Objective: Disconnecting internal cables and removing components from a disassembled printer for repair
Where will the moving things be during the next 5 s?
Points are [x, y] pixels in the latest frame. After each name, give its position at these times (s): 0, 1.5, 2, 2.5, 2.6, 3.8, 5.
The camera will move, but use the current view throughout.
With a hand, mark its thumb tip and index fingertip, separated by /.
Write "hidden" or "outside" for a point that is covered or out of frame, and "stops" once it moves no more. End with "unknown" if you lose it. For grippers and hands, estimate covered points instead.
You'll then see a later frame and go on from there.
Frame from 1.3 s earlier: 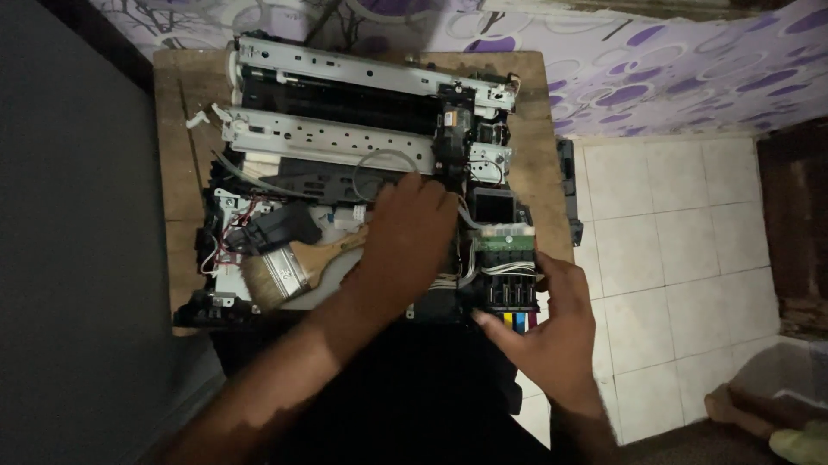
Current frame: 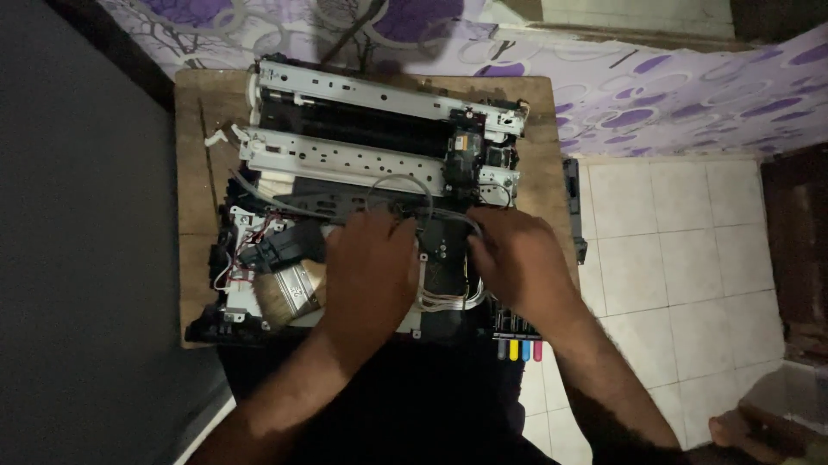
gray flexible ink tubes: [457, 217] [447, 217] [444, 217] [438, 222] [437, 221] [439, 221] [435, 212]
left hand: [413, 238]/[411, 220] [462, 289]/[446, 225] [465, 310]/[463, 275] [443, 323]/[443, 283] [443, 324]/[442, 283] [441, 309]/[440, 275] [451, 275]/[435, 222]
right hand: [467, 240]/[459, 213] [445, 239]/[459, 230] [469, 232]/[466, 236] [453, 224]/[460, 240] [452, 226]/[460, 238] [445, 227]/[451, 207] [449, 214]/[446, 220]

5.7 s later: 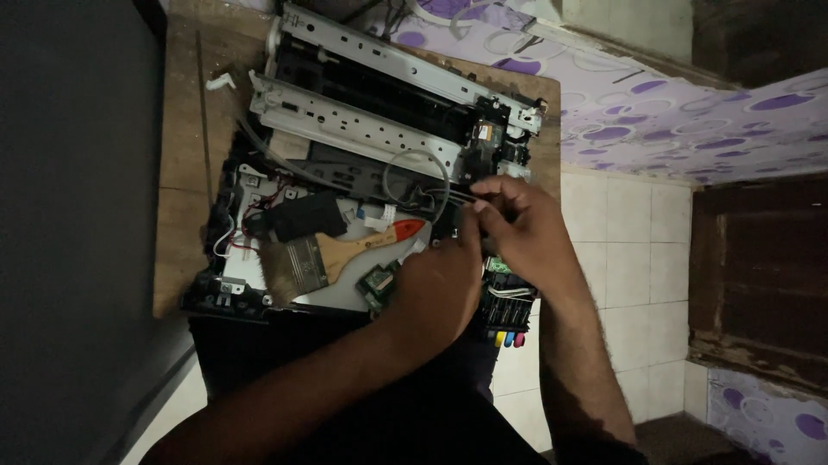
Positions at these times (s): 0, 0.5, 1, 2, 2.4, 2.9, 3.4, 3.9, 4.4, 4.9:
ink cartridge holder with green board and colored tabs: [508, 292] [508, 292] [508, 292] [525, 288] [529, 288] [519, 291] [515, 309] stops
gray flexible ink tubes: [464, 198] [465, 199] [480, 203] [486, 193] [485, 199] [490, 208] [495, 215] [471, 212] stops
left hand: [471, 264]/[464, 208] [470, 268]/[459, 223] [432, 193]/[442, 198] [454, 184]/[457, 193] [457, 193]/[461, 194] [446, 212]/[464, 216] [470, 211]/[474, 223] [474, 208]/[470, 219] [466, 210]/[464, 220] [471, 207]/[469, 211]
right hand: [479, 203]/[469, 186] [480, 203]/[477, 202] [489, 326]/[562, 230] [510, 337]/[518, 286] [529, 343]/[529, 298] [523, 333]/[524, 307] [527, 233]/[540, 207] [479, 215]/[471, 208] [470, 216]/[466, 213] [476, 205]/[482, 214]

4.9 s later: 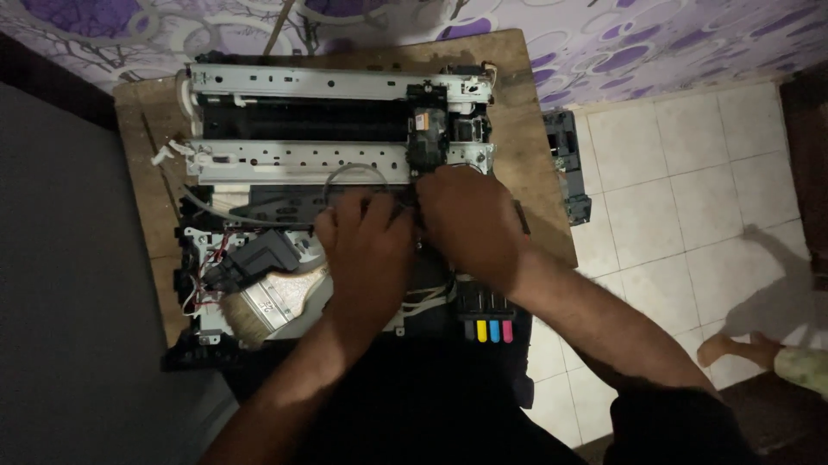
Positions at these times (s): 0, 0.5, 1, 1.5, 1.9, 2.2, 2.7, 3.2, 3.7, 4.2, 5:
gray flexible ink tubes: [414, 209] [427, 207] [413, 204] [407, 209] [403, 209] [397, 212] [407, 212] [407, 210] [411, 211] [409, 212] [409, 200]
left hand: [410, 208]/[409, 213] [412, 218]/[412, 202] [365, 229]/[368, 215] [371, 234]/[376, 222] [375, 236]/[376, 226] [373, 239]/[376, 229] [369, 242]/[372, 230] [364, 239]/[365, 230] [370, 241]/[369, 227] [378, 243]/[377, 230] [350, 227]/[355, 217]
right hand: [428, 201]/[439, 207] [434, 210]/[434, 187] [436, 211]/[444, 224] [422, 212]/[424, 214] [423, 216]/[426, 226] [421, 209]/[415, 220] [425, 219]/[427, 226] [423, 222]/[426, 225] [429, 229]/[427, 220] [427, 236]/[424, 233] [444, 223]/[414, 207]

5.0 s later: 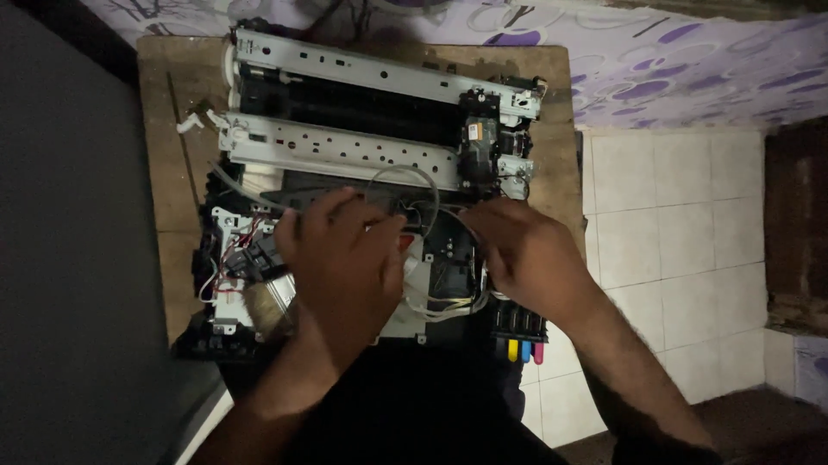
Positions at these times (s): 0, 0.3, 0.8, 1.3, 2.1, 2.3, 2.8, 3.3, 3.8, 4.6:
ink cartridge holder with green board and colored tabs: [517, 318] [517, 318] [517, 318] [524, 298] [537, 291] [524, 295] [516, 316] stops
gray flexible ink tubes: [457, 213] [474, 206] [474, 206] [474, 206] [483, 233] [485, 238] [466, 211] [457, 208] [452, 221] [450, 219]
left hand: [393, 234]/[400, 224] [397, 231]/[404, 222] [417, 249]/[429, 228] [436, 257]/[459, 238] [458, 227]/[480, 221] [452, 232]/[462, 236] [433, 300]/[461, 240] [434, 285]/[454, 246] [436, 280]/[448, 249] [403, 217]/[419, 194]
right hand: [485, 240]/[456, 219] [534, 236]/[500, 205] [569, 278]/[567, 255] [531, 343]/[540, 305] [555, 325]/[558, 298] [545, 334]/[543, 307] [590, 306]/[579, 264] [470, 223]/[462, 206] [462, 233]/[460, 230] [454, 227]/[464, 224]

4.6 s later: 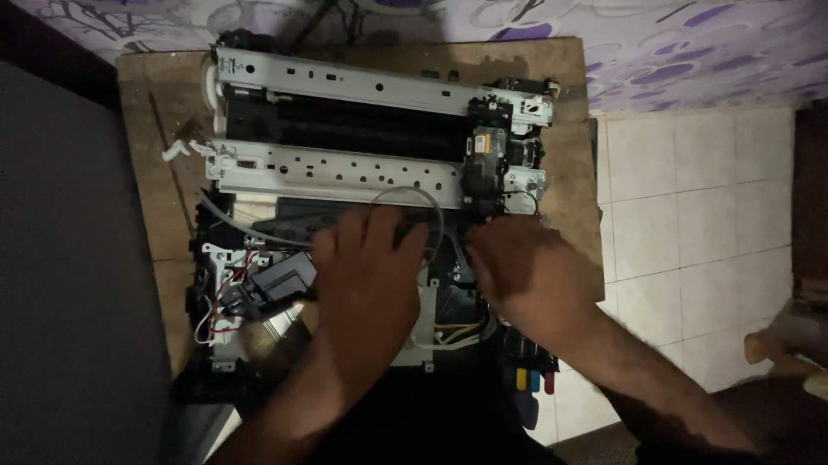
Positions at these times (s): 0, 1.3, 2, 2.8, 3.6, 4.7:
left hand: [404, 247]/[420, 223] [422, 287]/[454, 237] [408, 316]/[432, 264] [411, 323]/[424, 276] [408, 318]/[418, 282] [405, 325]/[417, 295]
right hand: [460, 251]/[470, 246] [488, 239]/[486, 258] [472, 243]/[484, 248] [483, 255]/[469, 239] [491, 250]/[476, 255] [481, 226]/[492, 247]

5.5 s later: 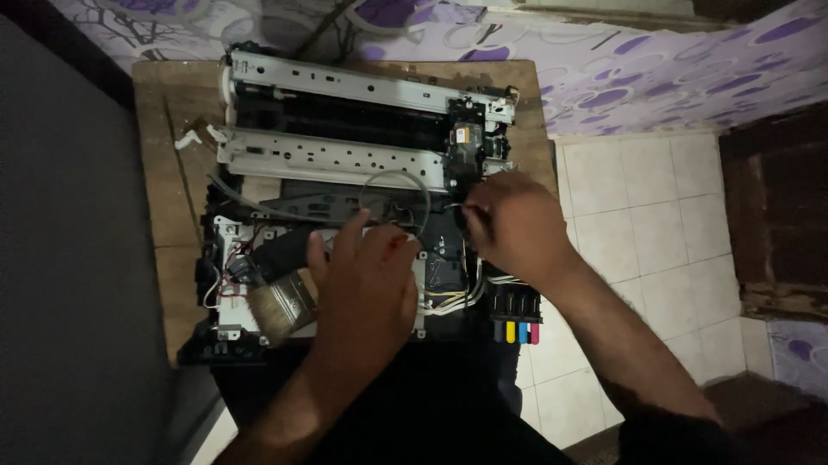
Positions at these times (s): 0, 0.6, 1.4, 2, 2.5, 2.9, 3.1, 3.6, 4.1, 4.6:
gray flexible ink tubes: [453, 207] [468, 210] [474, 211] [473, 206] [472, 208] [474, 210] stops
left hand: [407, 283]/[418, 250] [430, 234]/[435, 223] [460, 219]/[454, 226] [451, 211]/[442, 214] [452, 206]/[452, 210] [455, 206]/[454, 209] [455, 212]/[454, 208] [452, 207]/[452, 207] [451, 208]/[452, 203] [451, 218]/[459, 208]
right hand: [471, 212]/[470, 212] [507, 363]/[554, 301] [528, 321]/[527, 294] [527, 316]/[533, 291] [517, 317]/[527, 295] [512, 322]/[521, 299] [513, 323]/[524, 295] [511, 354]/[521, 292] [473, 244]/[478, 215] [479, 248]/[480, 229]

